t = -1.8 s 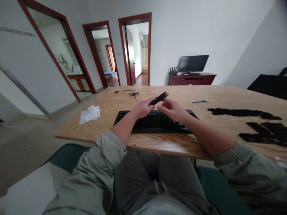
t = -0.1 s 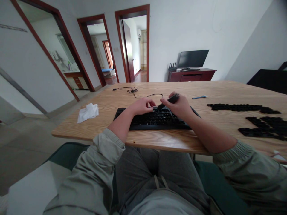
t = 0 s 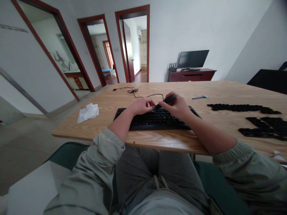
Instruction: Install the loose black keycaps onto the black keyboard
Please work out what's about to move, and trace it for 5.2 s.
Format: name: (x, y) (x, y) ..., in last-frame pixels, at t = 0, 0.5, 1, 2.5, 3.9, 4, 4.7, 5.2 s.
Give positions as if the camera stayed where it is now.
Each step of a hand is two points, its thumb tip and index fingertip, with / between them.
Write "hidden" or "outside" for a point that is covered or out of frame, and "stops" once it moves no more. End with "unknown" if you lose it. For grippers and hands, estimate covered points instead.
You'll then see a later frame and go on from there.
black stick-shaped keycap tool: (166, 102) (167, 103) (167, 104) (167, 102) (155, 95) (153, 95) (156, 96) (157, 97)
left hand: (151, 108)/(154, 108) (149, 111)/(151, 110) (150, 112)/(151, 112) (153, 112)/(153, 113) (158, 106)/(155, 104) (156, 106)/(155, 104) (155, 104)/(153, 103) (153, 104)/(153, 102)
right hand: (159, 103)/(165, 101) (162, 103)/(164, 103) (162, 104)/(164, 105) (163, 103)/(167, 100) (161, 113)/(155, 110) (159, 113)/(153, 109) (159, 113)/(154, 111) (159, 115)/(154, 112)

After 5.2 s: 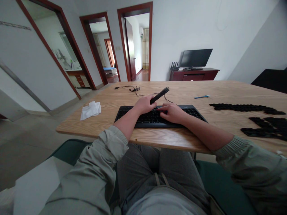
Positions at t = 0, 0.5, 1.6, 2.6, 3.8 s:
black stick-shaped keycap tool: (159, 96) (161, 99) (156, 95) (134, 83) (137, 86)
left hand: (156, 103)/(155, 101) (156, 104)/(155, 102) (157, 101)/(157, 102) (141, 87)/(140, 92) (143, 90)/(142, 94)
right hand: (161, 114)/(156, 111) (161, 115)/(155, 108) (156, 111)/(152, 111) (156, 113)/(154, 111) (252, 109)/(261, 113)

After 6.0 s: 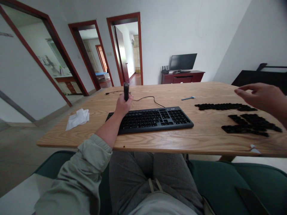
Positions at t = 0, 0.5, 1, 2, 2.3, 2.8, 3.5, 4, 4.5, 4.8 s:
black stick-shaped keycap tool: (126, 92) (128, 93) (125, 93) (143, 93) (146, 98) (156, 96) (154, 100) stops
left hand: (132, 96)/(130, 100) (135, 99)/(133, 103) (134, 97)/(133, 103) (145, 100)/(143, 101) (147, 104)/(148, 102) (146, 108)/(146, 106) (141, 112)/(144, 110) stops
right hand: (230, 92)/(233, 94) (181, 201)/outside (153, 171)/(140, 167) (150, 129)/(145, 119) (149, 105)/(147, 103) (150, 95)/(154, 103) (149, 101)/(155, 108) (150, 102)/(154, 108) (148, 101)/(151, 108) (149, 99)/(151, 107)

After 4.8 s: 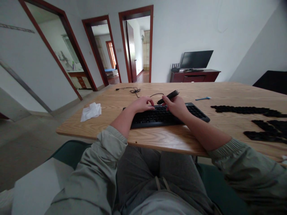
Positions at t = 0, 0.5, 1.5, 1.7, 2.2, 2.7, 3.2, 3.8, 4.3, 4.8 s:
black stick-shaped keycap tool: (168, 97) (169, 97) (167, 98) (168, 99) (169, 98) (170, 97) (169, 98) (167, 99) (166, 97) (161, 95)
left hand: (154, 109)/(153, 107) (154, 108)/(155, 108) (152, 110)/(154, 110) (152, 110)/(155, 109) (153, 109)/(156, 109) (154, 109)/(156, 110) (153, 109)/(156, 109) (155, 110)/(155, 109) (161, 106)/(158, 101) (158, 104)/(158, 100)
right hand: (162, 96)/(163, 105) (163, 96)/(164, 104) (162, 97)/(162, 105) (163, 98)/(162, 103) (163, 97)/(164, 104) (164, 97)/(165, 105) (164, 97)/(165, 105) (163, 101)/(162, 103) (163, 102)/(160, 100) (160, 108)/(158, 110)

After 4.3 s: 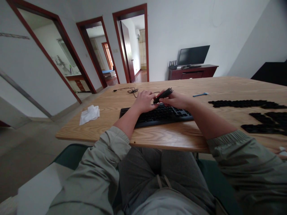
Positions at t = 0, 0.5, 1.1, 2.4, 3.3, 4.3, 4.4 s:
black stick-shaped keycap tool: (163, 96) (158, 94) (158, 95) (150, 93) (148, 93) (139, 89) (142, 91)
left hand: (158, 105)/(156, 100) (156, 103)/(155, 99) (154, 102)/(153, 100) (155, 100)/(152, 103) (155, 94)/(151, 103) (150, 89)/(147, 99) (150, 89)/(147, 100)
right hand: (160, 100)/(157, 98) (158, 107)/(156, 109) (159, 111)/(154, 108) (155, 110)/(151, 108) stops

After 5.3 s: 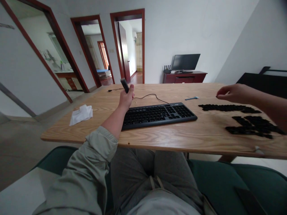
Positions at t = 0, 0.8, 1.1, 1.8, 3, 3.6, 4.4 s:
black stick-shaped keycap tool: (126, 87) (128, 88) (129, 88) (134, 93) (149, 95) (153, 97) (155, 99)
left hand: (133, 84)/(133, 95) (136, 86)/(134, 97) (137, 87)/(135, 95) (138, 91)/(138, 97) (152, 104)/(151, 99) (147, 110)/(148, 106) (143, 108)/(146, 107)
right hand: (216, 98)/(218, 98) (231, 108)/(242, 108) (228, 94)/(235, 96) (150, 105)/(147, 104) (147, 98)/(147, 97) (149, 98)/(150, 99) (151, 99)/(155, 105)

